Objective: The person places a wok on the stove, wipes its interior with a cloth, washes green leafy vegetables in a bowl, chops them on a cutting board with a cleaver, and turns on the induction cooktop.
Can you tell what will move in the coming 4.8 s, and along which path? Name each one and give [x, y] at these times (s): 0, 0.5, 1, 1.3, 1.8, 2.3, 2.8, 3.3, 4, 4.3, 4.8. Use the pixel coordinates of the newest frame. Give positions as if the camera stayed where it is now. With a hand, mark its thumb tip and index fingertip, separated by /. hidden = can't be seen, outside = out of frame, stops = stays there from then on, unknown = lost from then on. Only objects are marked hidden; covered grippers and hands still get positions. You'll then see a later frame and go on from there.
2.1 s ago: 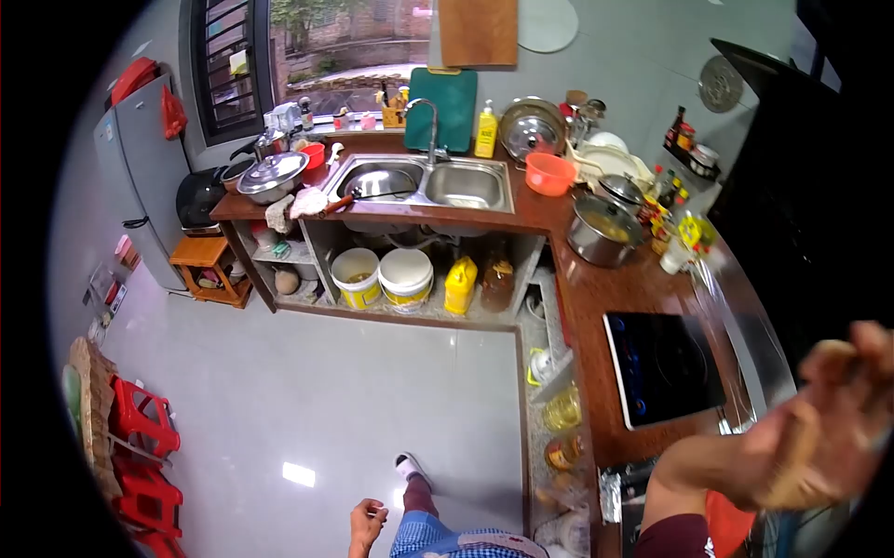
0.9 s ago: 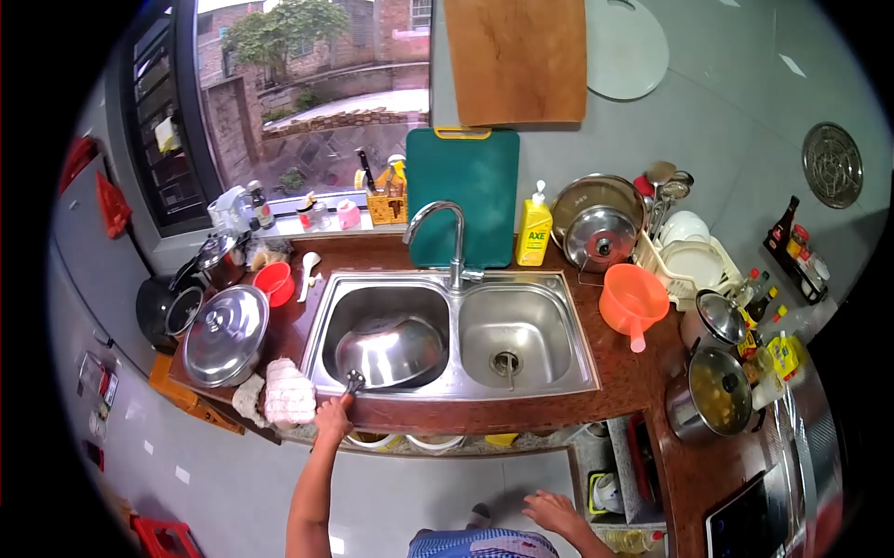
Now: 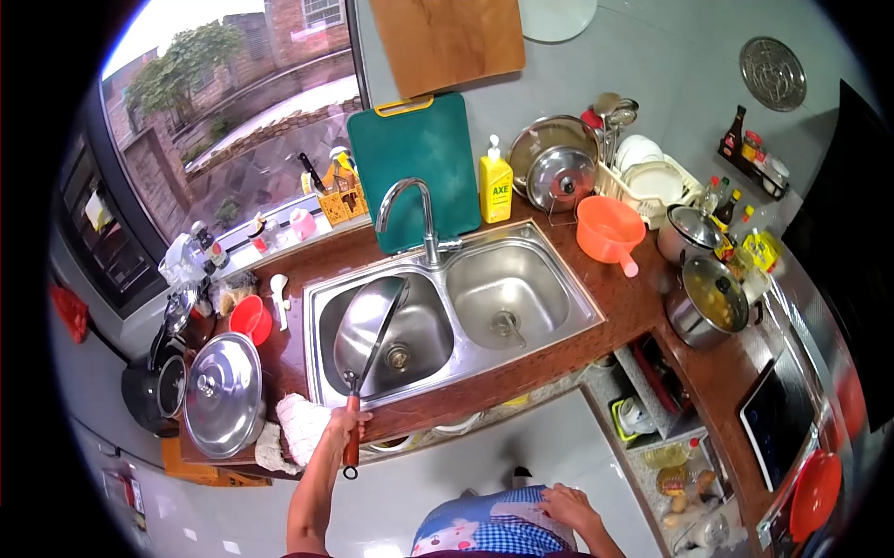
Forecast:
steel wok with wooden handle: [370, 326] [364, 337] [456, 359] [608, 403] [765, 457] [800, 420] [813, 404] [804, 390] stops
pink and white cloth: [303, 425] [303, 425] [303, 425] [303, 425] [303, 425] [303, 425] [303, 425] [303, 425] [303, 425] [302, 418] [321, 420]
left hand: [370, 417]/[360, 416] [348, 467]/[340, 463] [391, 533]/[388, 519] [473, 544]/[479, 526] [701, 529]/[697, 524] [783, 469]/[779, 468] [796, 448]/[789, 453] [728, 451]/[725, 462] [351, 465]/[339, 465] [326, 423]/[309, 415] [296, 415]/[298, 411]
right hand: [539, 506]/[544, 495] [509, 504]/[513, 497] [493, 433]/[484, 426] [603, 492]/[601, 483] [751, 518]/[747, 515] [799, 467]/[793, 467] [811, 465]/[800, 463] [683, 531]/[684, 522] [623, 497]/[622, 487] [583, 496]/[582, 485] [558, 485]/[557, 473]

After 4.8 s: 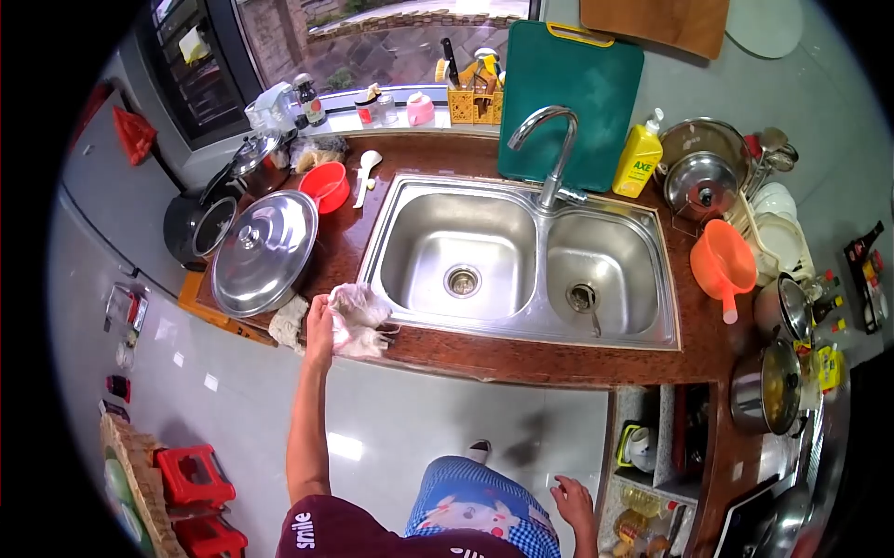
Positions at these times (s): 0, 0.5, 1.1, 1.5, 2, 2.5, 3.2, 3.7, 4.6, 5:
steel wok with wooden handle: [782, 519] [782, 519] [782, 519] [782, 519] [779, 537] [782, 534] stops
pink and white cloth: [356, 319] [495, 346] [684, 487] outside [788, 556] [774, 512] [789, 538] outside [796, 487] [774, 532]
left hand: [332, 306]/[335, 302] [517, 363]/[513, 354] [700, 464]/[705, 477] outside outside stops
right hand: [554, 491]/[559, 478] [542, 505]/[549, 492] [657, 544]/[672, 530] outside [789, 556]/[792, 549] [757, 525]/[770, 509] [773, 542]/[791, 533] [749, 557]/[746, 552] [801, 480]/[799, 482] [766, 544]/[770, 534]

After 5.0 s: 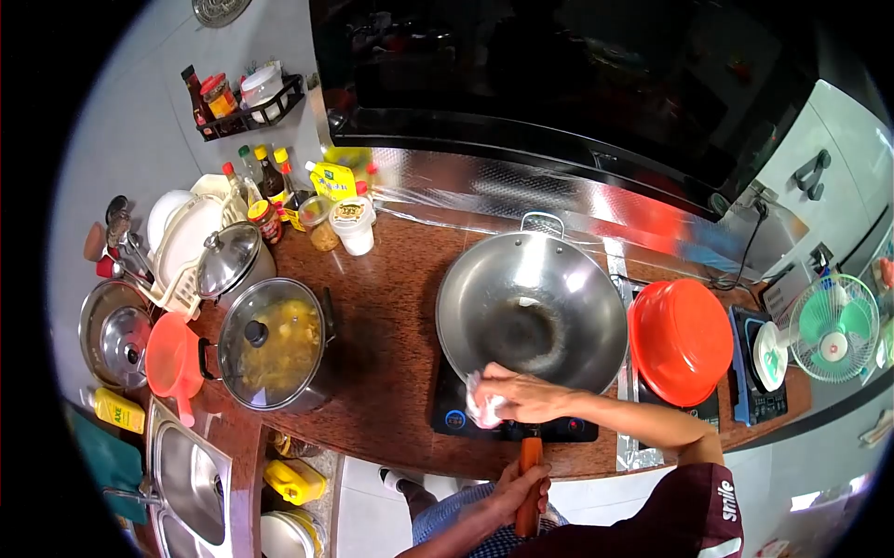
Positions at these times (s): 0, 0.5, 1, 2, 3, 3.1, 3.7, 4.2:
pink and white cloth: [483, 399] [462, 254] [450, 347] [501, 334] [553, 357] [543, 373] [562, 410] [623, 352]
right hand: [504, 413]/[484, 406] [448, 262]/[453, 253] [455, 356]/[443, 353] [508, 352]/[484, 336] [558, 374]/[545, 366] [553, 387]/[539, 384] [586, 424]/[553, 425] [635, 371]/[621, 374]

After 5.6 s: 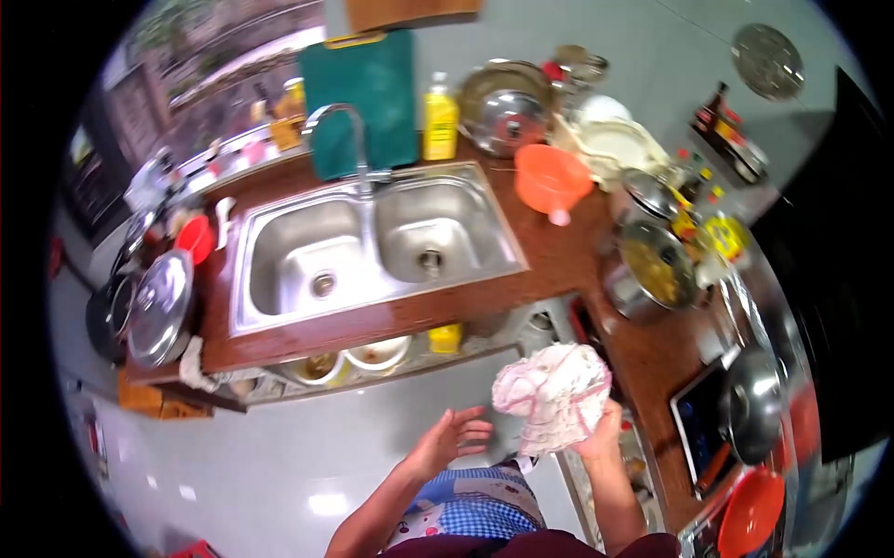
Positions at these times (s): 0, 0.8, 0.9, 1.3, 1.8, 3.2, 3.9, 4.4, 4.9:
pink and white cloth: [553, 395] [313, 307] [323, 316] [221, 370] [226, 350] hidden [213, 349] stops
green cutting board with yellow handle: [359, 103] [359, 103] [359, 103] [359, 103] [359, 103] [359, 70] [249, 78] [240, 291] [335, 263]
left hand: [450, 408]/[483, 411] [255, 335]/[300, 313] [293, 331]/[306, 326] [205, 360]/[211, 361] [219, 319]/[214, 330] [287, 84]/[286, 80] [126, 141]/[120, 142] [167, 285]/[167, 285] [269, 244]/[271, 246]
right hand: [596, 394]/[568, 377] [297, 261]/[282, 277] [318, 278]/[300, 295] [300, 319]/[298, 328] [327, 241]/[328, 239] [403, 43]/[404, 45] [304, 33]/[312, 45] [412, 256]/[421, 245] [456, 258]/[456, 251]

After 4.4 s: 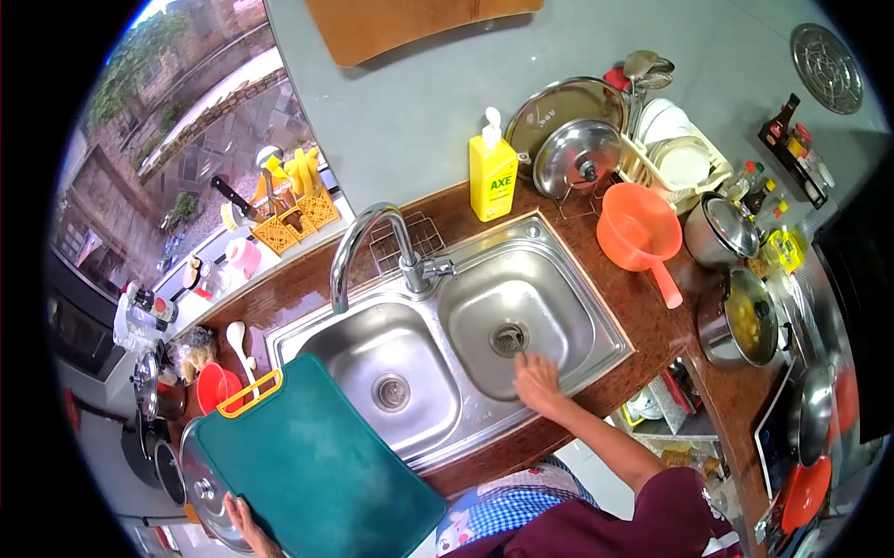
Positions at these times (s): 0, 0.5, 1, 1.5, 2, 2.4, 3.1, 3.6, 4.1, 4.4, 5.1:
green cutting board with yellow handle: [319, 467] [422, 407] [472, 383] [473, 375] stops
small steel ladle: [517, 349] [538, 342] [621, 302] [654, 231] hidden hidden [634, 233] stops
large steel lid with knob: [207, 488] [207, 488] [207, 488] [207, 488] [207, 488] [212, 490] [179, 461] [128, 338] [148, 313] [149, 313] [112, 322]
left hand: [234, 499]/[229, 489] [331, 414]/[334, 413] [389, 385]/[393, 384] [352, 414]/[353, 411] [228, 529]/[226, 525] [202, 486]/[189, 483] [159, 466]/[156, 468] [126, 371]/[128, 373] [149, 334]/[150, 347] [152, 330]/[153, 344] [89, 387]/[98, 385]
right hand: [515, 376]/[521, 358] [568, 369]/[563, 356] [647, 357]/[652, 335] [667, 260]/[667, 255] [620, 230]/[624, 213] [612, 242]/[613, 227] [620, 312]/[621, 291] [599, 358]/[603, 341] [597, 419]/[609, 407] [585, 412]/[591, 399] [607, 436]/[609, 424]

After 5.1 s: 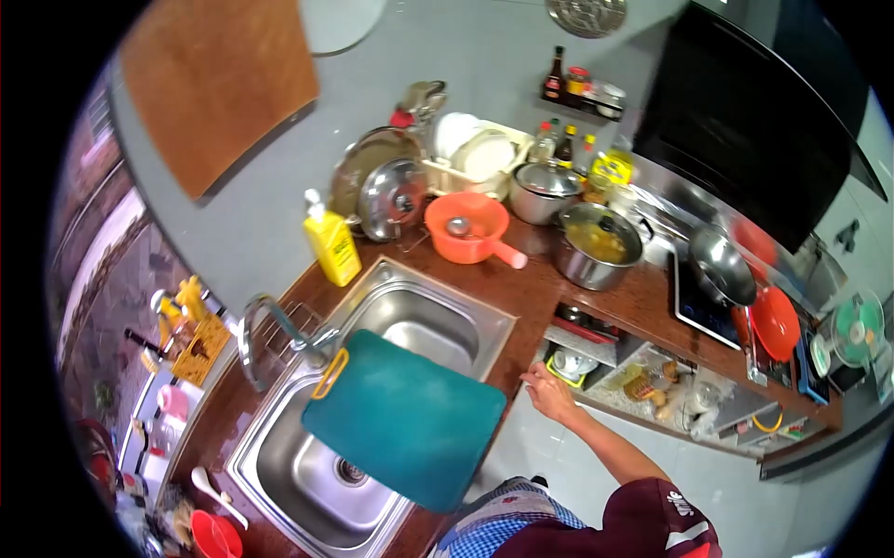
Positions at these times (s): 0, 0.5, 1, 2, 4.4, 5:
large steel lid with knob: hidden [501, 130] [746, 228] [811, 329] [858, 217] [858, 217]
right hand: [531, 388]/[525, 379] [673, 385]/[671, 377] [782, 383]/[779, 377] [825, 329]/[822, 326] unknown

